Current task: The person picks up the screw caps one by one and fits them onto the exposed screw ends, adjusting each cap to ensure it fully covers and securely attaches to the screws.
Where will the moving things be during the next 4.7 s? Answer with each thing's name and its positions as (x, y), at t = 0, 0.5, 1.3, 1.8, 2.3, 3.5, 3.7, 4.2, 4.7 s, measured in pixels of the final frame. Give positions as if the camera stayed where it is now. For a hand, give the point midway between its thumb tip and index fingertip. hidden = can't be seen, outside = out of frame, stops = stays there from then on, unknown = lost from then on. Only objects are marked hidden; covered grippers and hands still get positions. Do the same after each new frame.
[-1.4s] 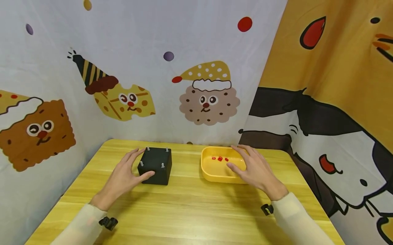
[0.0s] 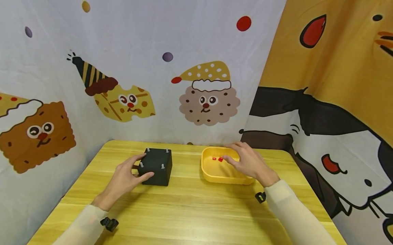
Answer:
right hand: (225, 152) (222, 153) (216, 153) (217, 155) (214, 156) (213, 159) stops

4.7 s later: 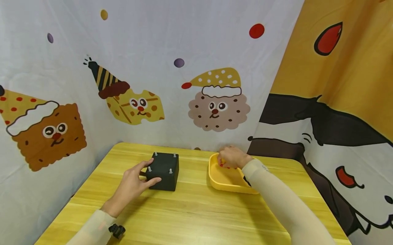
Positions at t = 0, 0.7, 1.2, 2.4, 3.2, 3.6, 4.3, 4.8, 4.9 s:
small red screw cap: (221, 165) (222, 164) (223, 161) (225, 159) (219, 161) (215, 162) (207, 160) stops
right hand: (223, 167) (223, 165) (225, 163) (227, 161) (219, 164) (215, 164) (208, 162) stops

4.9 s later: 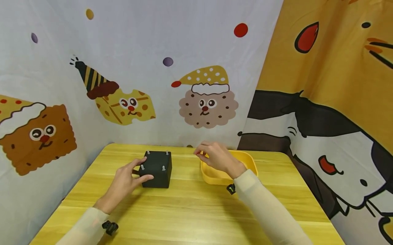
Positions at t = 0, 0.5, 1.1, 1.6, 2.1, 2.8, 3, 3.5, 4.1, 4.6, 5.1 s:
small red screw cap: (196, 154) (193, 153) (190, 152) (187, 151) (184, 152) (179, 151) (178, 151) (175, 150) (172, 150) (169, 149) (168, 149)
right hand: (197, 156) (194, 155) (190, 153) (187, 153) (184, 153) (179, 152) (178, 152) (174, 151) (172, 151) (169, 151) (167, 150)

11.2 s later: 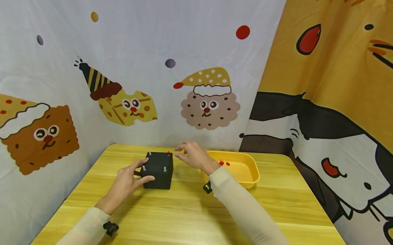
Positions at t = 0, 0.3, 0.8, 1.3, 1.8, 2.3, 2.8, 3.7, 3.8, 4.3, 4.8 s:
right hand: (175, 154) (178, 154) (184, 155) (192, 155) (201, 155) (208, 154) (214, 155) (220, 159) (220, 159) (221, 161) (222, 163)

